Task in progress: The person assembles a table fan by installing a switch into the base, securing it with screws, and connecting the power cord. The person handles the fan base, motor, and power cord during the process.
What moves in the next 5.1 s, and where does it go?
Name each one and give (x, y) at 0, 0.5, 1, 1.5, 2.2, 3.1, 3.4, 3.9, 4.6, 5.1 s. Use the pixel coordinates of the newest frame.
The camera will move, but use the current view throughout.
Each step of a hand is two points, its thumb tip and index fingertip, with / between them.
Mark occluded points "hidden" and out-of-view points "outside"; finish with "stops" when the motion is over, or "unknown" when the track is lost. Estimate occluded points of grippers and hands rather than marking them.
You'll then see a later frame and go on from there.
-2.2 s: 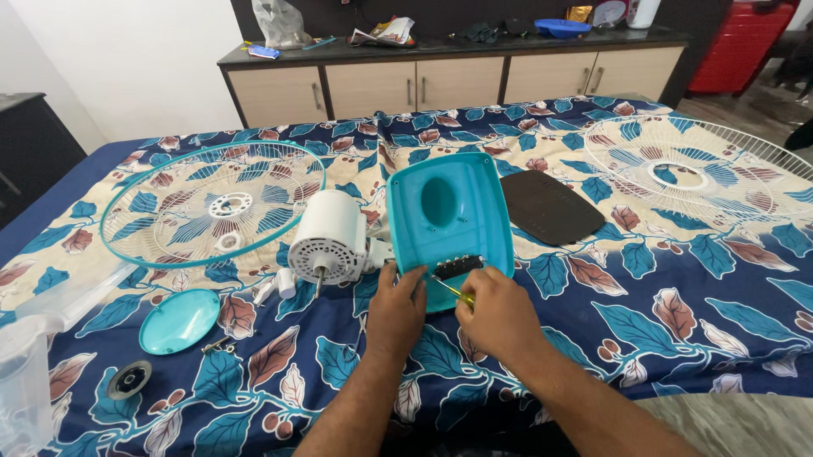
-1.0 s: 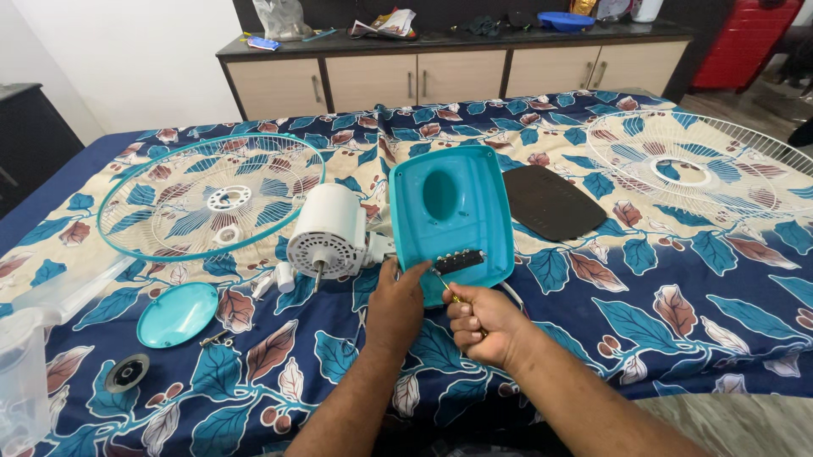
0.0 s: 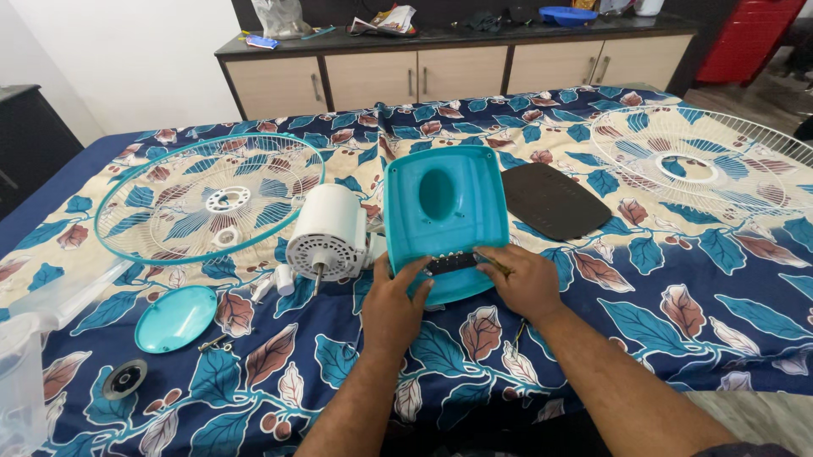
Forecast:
yellow-handled screwdriver: (495, 265) (493, 269) (484, 270) (485, 271) (517, 256) (452, 290) (456, 299) (441, 289) stops
left hand: (433, 284)/(427, 259) (428, 280)/(423, 259) (428, 278)/(423, 259) (428, 279)/(423, 260) (418, 282)/(405, 248) (424, 278)/(418, 259) stops
right hand: (478, 267)/(480, 250) (480, 268)/(478, 253) (477, 266)/(476, 255) (477, 267)/(477, 252) (505, 254)/(512, 236) (456, 304)/(446, 277) (453, 305)/(443, 285) (453, 303)/(440, 294) (450, 295)/(436, 284) (447, 292)/(447, 285)

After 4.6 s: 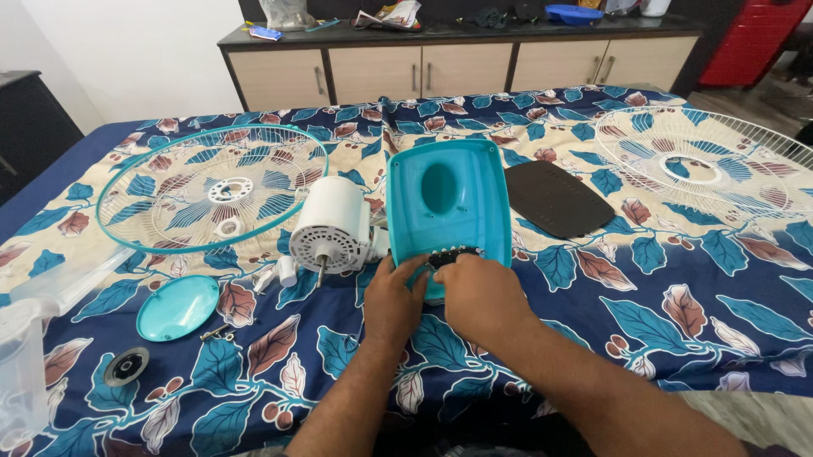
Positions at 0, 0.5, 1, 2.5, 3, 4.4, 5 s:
teal fan base: (448, 216) (450, 214) (450, 214) (445, 216) (453, 213) (442, 218) (396, 170)
yellow-handled screwdriver: (449, 280) (451, 279) (446, 282) (520, 251) (524, 254) (598, 273) (598, 273)
white sleeved motor cord: (515, 282) (515, 282) (515, 282) hidden hidden (516, 264) (490, 270)
left hand: (427, 275)/(425, 256) (432, 275)/(427, 254) (431, 273)/(426, 255) (425, 271)/(399, 223) (416, 282)/(382, 232) (386, 260)/(382, 246) (363, 235)/(376, 226)
right hand: (454, 289)/(440, 278) (451, 286)/(452, 279) (449, 288)/(446, 283) (499, 248)/(514, 241) (504, 251)/(516, 238) (524, 273)/(530, 271) (519, 284)/(516, 279)

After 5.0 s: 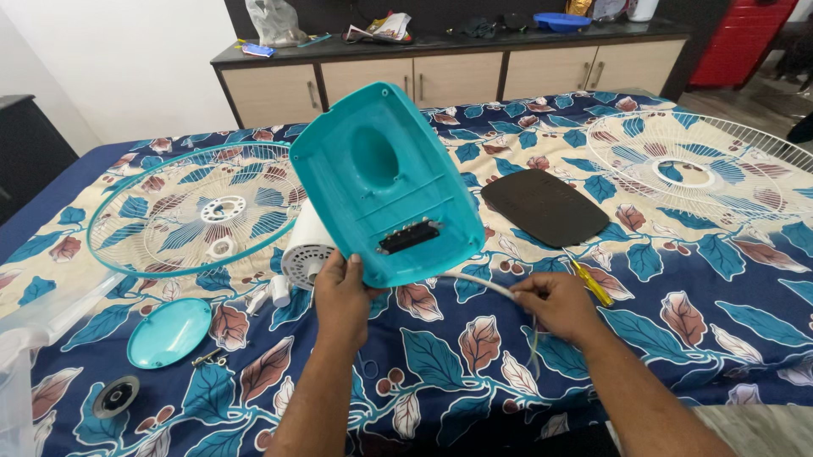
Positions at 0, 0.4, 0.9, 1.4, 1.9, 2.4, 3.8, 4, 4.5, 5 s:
teal fan base: (386, 188) (486, 203) (508, 214) (524, 209) stops
white fan motor: (307, 251) (307, 251) (307, 251) (307, 251) (307, 251) (324, 236) (318, 229) stops
white sleeved motor cord: (485, 283) (500, 310) (510, 315) (480, 316) (462, 306) (467, 295) (437, 287) (438, 286) (438, 290) (448, 285)
left hand: (356, 253)/(369, 243) (446, 263)/(448, 246) (476, 324)/(481, 297) (456, 303)/(458, 299) (396, 282)/(373, 241) (309, 273)/(302, 291) (415, 320)/(428, 338) (407, 323)/(420, 344) (409, 328)/(409, 346) (426, 320)/(437, 338)
right hand: (516, 296)/(513, 291) (551, 257)/(542, 257) (567, 253)/(569, 249) (549, 262)/(565, 253) (481, 290)/(462, 289) (474, 298)/(465, 287) (443, 276)/(447, 265) (447, 276)/(450, 264) (445, 270)/(449, 256) (428, 291)/(435, 281)

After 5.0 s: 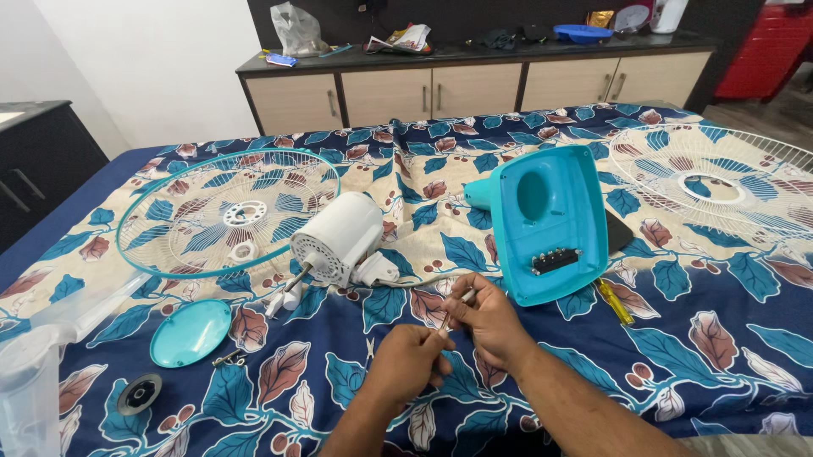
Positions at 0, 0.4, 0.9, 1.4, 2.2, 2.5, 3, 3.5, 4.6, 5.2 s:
white sleeved motor cord: (466, 297) (473, 289) (461, 297) (477, 297) (430, 334) (433, 331) (441, 335) (456, 345) (497, 300) (513, 286)
left hand: (444, 332)/(455, 351) (412, 314)/(415, 345) (449, 333)/(445, 335) (433, 327)/(432, 337) (389, 287)/(394, 286) (393, 289)/(398, 290) (381, 282)/(390, 283) (380, 283)/(388, 282) (400, 303)/(411, 281) (418, 297)/(418, 291)
right hand: (446, 302)/(453, 292) (458, 290)/(466, 281) (442, 304)/(448, 283) (479, 302)/(464, 299) (462, 287)/(447, 285) (447, 305)/(439, 319) (433, 334)/(439, 343) (458, 354)/(472, 371) (518, 315)/(496, 292) (552, 280)/(540, 278)

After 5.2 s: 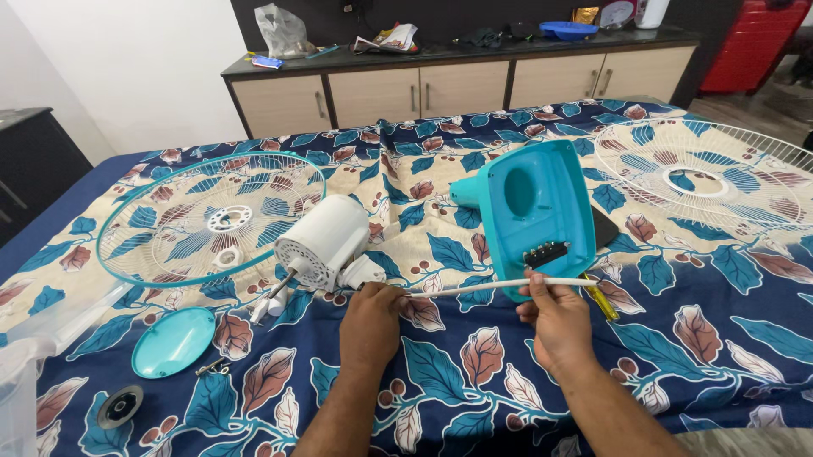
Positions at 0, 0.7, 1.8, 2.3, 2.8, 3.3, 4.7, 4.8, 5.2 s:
white sleeved motor cord: (498, 284) (492, 292) (486, 280) (477, 274) (468, 272) (457, 266) (448, 306) (448, 306) (441, 300)
left hand: (404, 299)/(404, 293) (402, 300)/(404, 296) (398, 294)/(400, 286) (394, 289)/(390, 288) (386, 286)/(383, 287) (405, 290)/(382, 275) (436, 308)/(434, 305) (436, 308)/(434, 305) (426, 303)/(427, 294)
right hand: (537, 277)/(526, 276) (536, 276)/(526, 276) (579, 272)/(572, 277) (567, 272)/(561, 280) (566, 272)/(557, 273) (537, 279)/(530, 285) (479, 317)/(482, 301) (476, 325)/(478, 305) (470, 310)/(491, 263)

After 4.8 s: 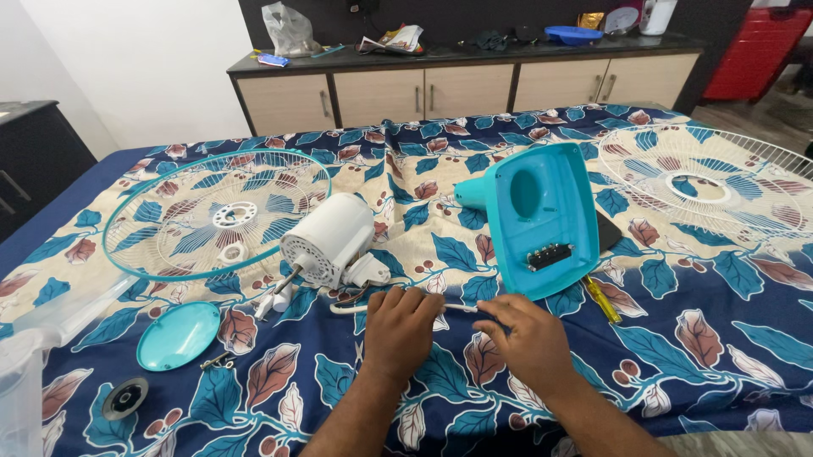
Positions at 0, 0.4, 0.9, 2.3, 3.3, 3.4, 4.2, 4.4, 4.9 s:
teal fan base: (539, 220) (539, 220) (543, 206) (553, 219) (544, 198) (547, 200) (518, 184) (514, 184) (520, 180)
white sleeved motor cord: (452, 306) (446, 300) (402, 280) (469, 316) (479, 317) (482, 311) (488, 282) (491, 277) (487, 286)
left hand: (440, 308)/(439, 305) (431, 303)/(432, 293) (392, 284)/(382, 269) (492, 315)/(454, 268) (481, 323)/(470, 281) (469, 311)/(472, 296) (490, 300)/(479, 301) (489, 292)/(483, 290) (487, 304)/(478, 303)
right hand: (479, 325)/(482, 305) (474, 310)/(496, 264) (509, 228)/(518, 205) (605, 249)/(601, 223) (531, 256)/(483, 263) (548, 256)/(502, 256) (558, 186)/(499, 209) (555, 187)/(500, 212) (515, 190)/(500, 224)

